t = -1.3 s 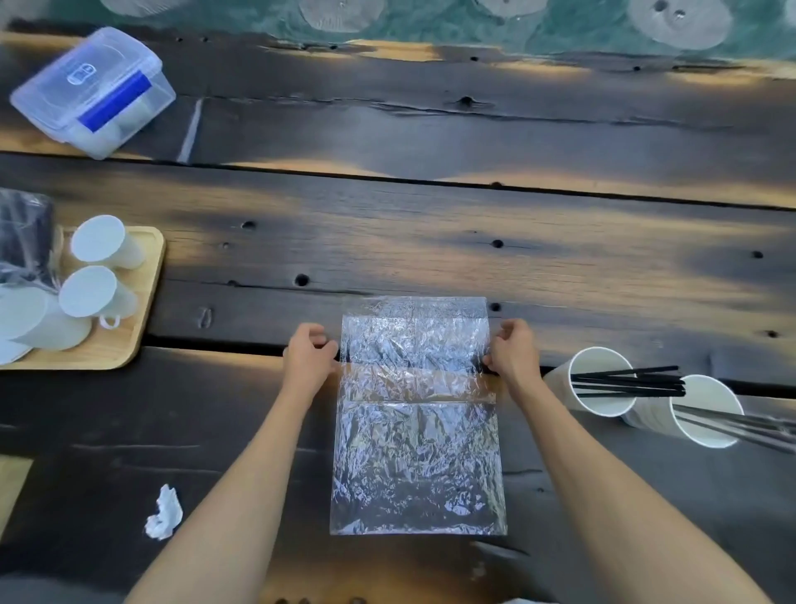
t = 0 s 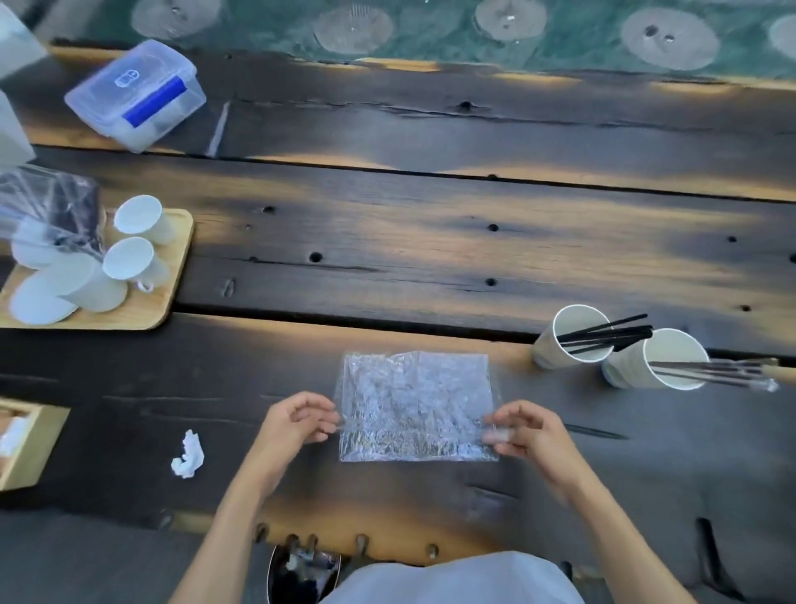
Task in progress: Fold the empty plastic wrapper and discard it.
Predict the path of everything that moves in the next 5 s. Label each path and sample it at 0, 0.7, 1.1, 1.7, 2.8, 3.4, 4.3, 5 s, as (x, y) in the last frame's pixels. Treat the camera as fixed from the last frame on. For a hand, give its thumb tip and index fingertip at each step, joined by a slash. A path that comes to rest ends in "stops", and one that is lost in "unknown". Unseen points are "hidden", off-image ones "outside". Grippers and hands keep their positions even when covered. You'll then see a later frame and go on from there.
clear plastic wrapper: (417, 407) (417, 403) (424, 406) (428, 403) (409, 408) (419, 422) (291, 587) outside
left hand: (316, 422)/(331, 413) (386, 447)/(401, 449) (366, 435)/(375, 442) (409, 429)/(414, 376) (390, 357)/(390, 353) (393, 385)/(394, 383) outside outside
right hand: (508, 442)/(496, 424) (416, 454)/(401, 456) (510, 432)/(495, 434) (491, 405)/(498, 402) (426, 398)/(418, 397) (413, 380)/(411, 387) (339, 551)/(343, 547) (305, 578)/(302, 584)

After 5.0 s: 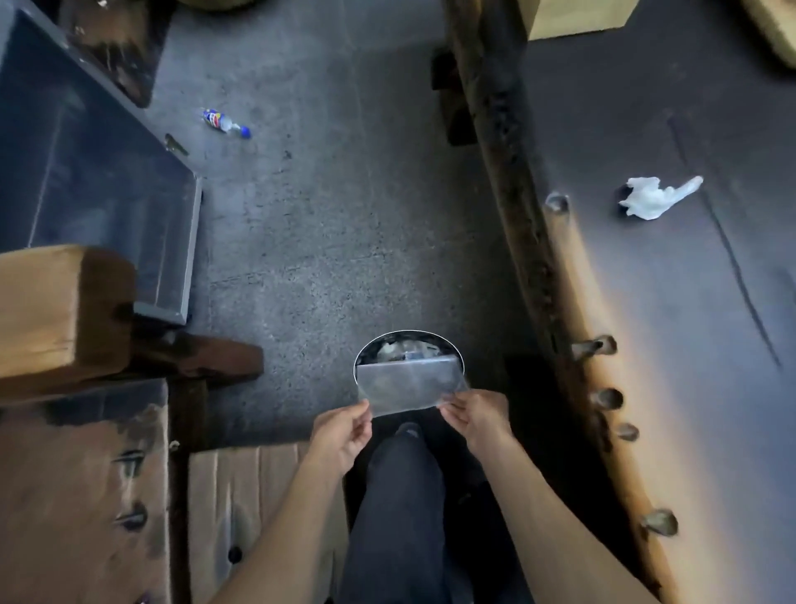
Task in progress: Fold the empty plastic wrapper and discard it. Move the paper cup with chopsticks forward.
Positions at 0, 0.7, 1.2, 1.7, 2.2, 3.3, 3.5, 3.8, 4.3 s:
clear plastic wrapper: (409, 385) (404, 361) hidden hidden hidden hidden hidden hidden hidden
left hand: (374, 409)/(366, 412) (363, 362)/(359, 358) unknown
right hand: (454, 396)/(448, 394) (452, 367)/(452, 358) unknown

